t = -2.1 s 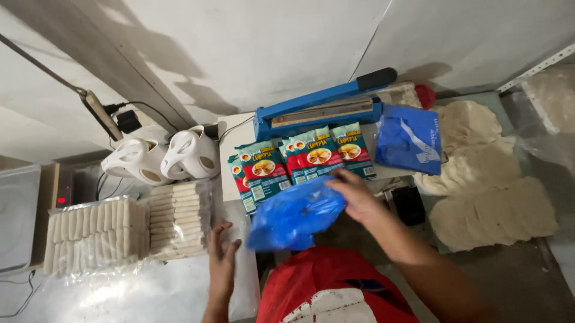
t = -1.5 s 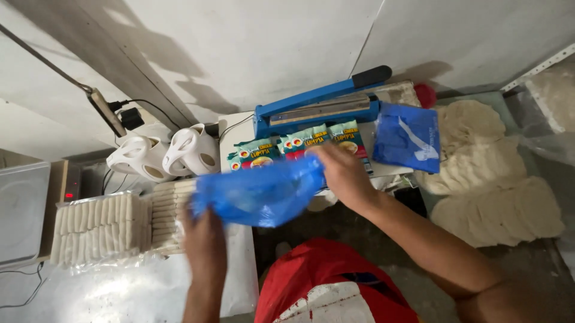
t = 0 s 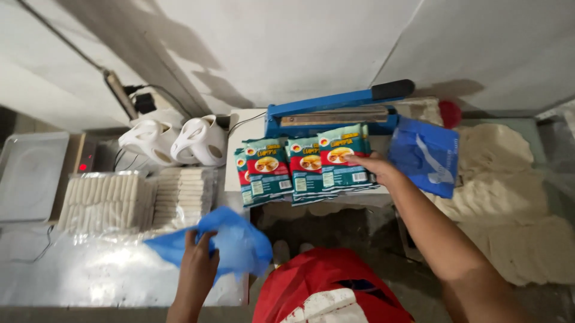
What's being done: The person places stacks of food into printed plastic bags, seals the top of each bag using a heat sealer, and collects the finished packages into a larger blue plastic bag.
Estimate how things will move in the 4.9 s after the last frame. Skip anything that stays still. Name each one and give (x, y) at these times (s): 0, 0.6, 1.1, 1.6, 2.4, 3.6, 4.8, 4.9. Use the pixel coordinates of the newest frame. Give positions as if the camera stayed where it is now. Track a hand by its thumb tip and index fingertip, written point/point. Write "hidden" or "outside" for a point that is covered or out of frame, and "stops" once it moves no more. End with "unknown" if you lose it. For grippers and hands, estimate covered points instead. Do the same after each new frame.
blue plastic bag: (220, 244) (226, 220) (252, 238) (231, 280) (190, 275) (194, 279) (173, 278) (174, 277)
stack of green and red lumpia packets: (343, 159) (293, 241) (259, 231) (241, 275) (195, 278) (196, 277) hidden hidden
stack of green and red lumpia packets: (307, 169) (307, 169) (307, 169) (307, 169) (307, 169) (302, 192) (182, 277) (182, 277)
left hand: (214, 253)/(215, 233) (271, 234)/(267, 202) (297, 280)/(319, 253) (179, 293)/(185, 274) (176, 291)/(186, 271) (185, 262)/(189, 271) (172, 273)/(179, 268) (173, 273)/(180, 268)
right hand: (344, 158)/(350, 160) (287, 248)/(288, 216) (281, 238)/(283, 228) (237, 268)/(239, 261) (354, 161)/(359, 162) (301, 207)/(308, 190) (258, 163)/(269, 161) (256, 164)/(268, 159)

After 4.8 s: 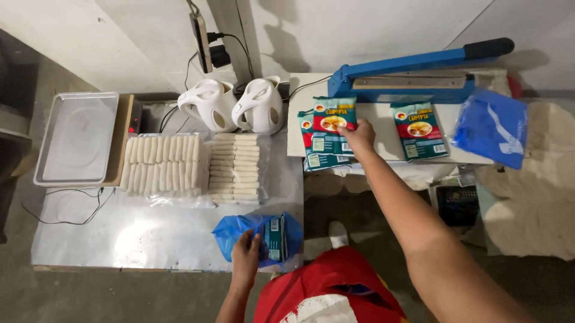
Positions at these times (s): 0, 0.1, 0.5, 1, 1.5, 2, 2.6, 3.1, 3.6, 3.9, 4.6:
blue plastic bag: (254, 240) (256, 240) (257, 237) (259, 236) (250, 237) (236, 241) (244, 245) (252, 239) (260, 237) (253, 237) (241, 249)
stack of green and red lumpia packets: (330, 132) (328, 133) (319, 141) (330, 140) (310, 218) (304, 241) (278, 245) (269, 237) (276, 236) (276, 235) hidden
stack of green and red lumpia packets: (420, 131) (420, 131) (420, 131) (420, 131) (420, 131) (420, 131) (420, 131) (420, 131) (415, 134) (328, 213) (280, 254)
left hand: (256, 235)/(257, 231) (257, 235)/(258, 232) (258, 230)/(257, 226) (264, 232)/(261, 235) (257, 220)/(258, 220) (256, 225)/(256, 221) (272, 242)/(270, 238) (268, 233)/(268, 230) (268, 230)/(267, 230) (270, 227)/(266, 223) (271, 244)/(271, 239)
right hand: (337, 128)/(346, 127) (336, 128)/(346, 124) (322, 142)/(334, 139) (325, 140)/(334, 141) (316, 228)/(318, 215) (309, 256)/(296, 238) (276, 240)/(276, 237) (314, 201)/(323, 200) (413, 146)/(421, 141) (346, 218)/(343, 200) (272, 234)/(272, 229)

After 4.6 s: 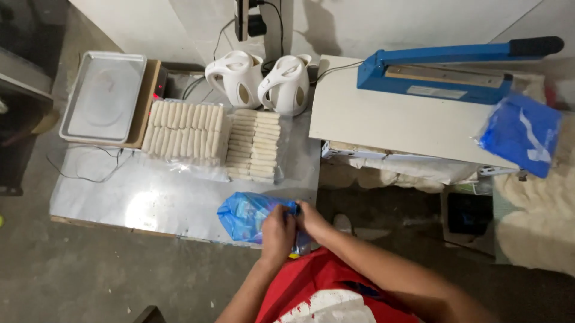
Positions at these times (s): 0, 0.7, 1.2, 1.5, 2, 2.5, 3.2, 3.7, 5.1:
blue plastic bag: (256, 219) (271, 233) (280, 223) stops
left hand: (288, 216)/(287, 211) (247, 209)/(241, 218) (274, 243)/(270, 235) (290, 235)/(278, 229) (282, 224)/(276, 227) (272, 227)/(269, 230) (264, 223)/(261, 231) (271, 230)/(271, 226) (284, 226)/(282, 227)
right hand: (287, 208)/(286, 205) (305, 264)/(290, 261) (287, 222)/(284, 221) (279, 208)/(272, 206) (295, 228)/(296, 226) (294, 220)/(293, 217) (293, 227)/(294, 228) (279, 231)/(282, 223) (288, 225)/(287, 222)

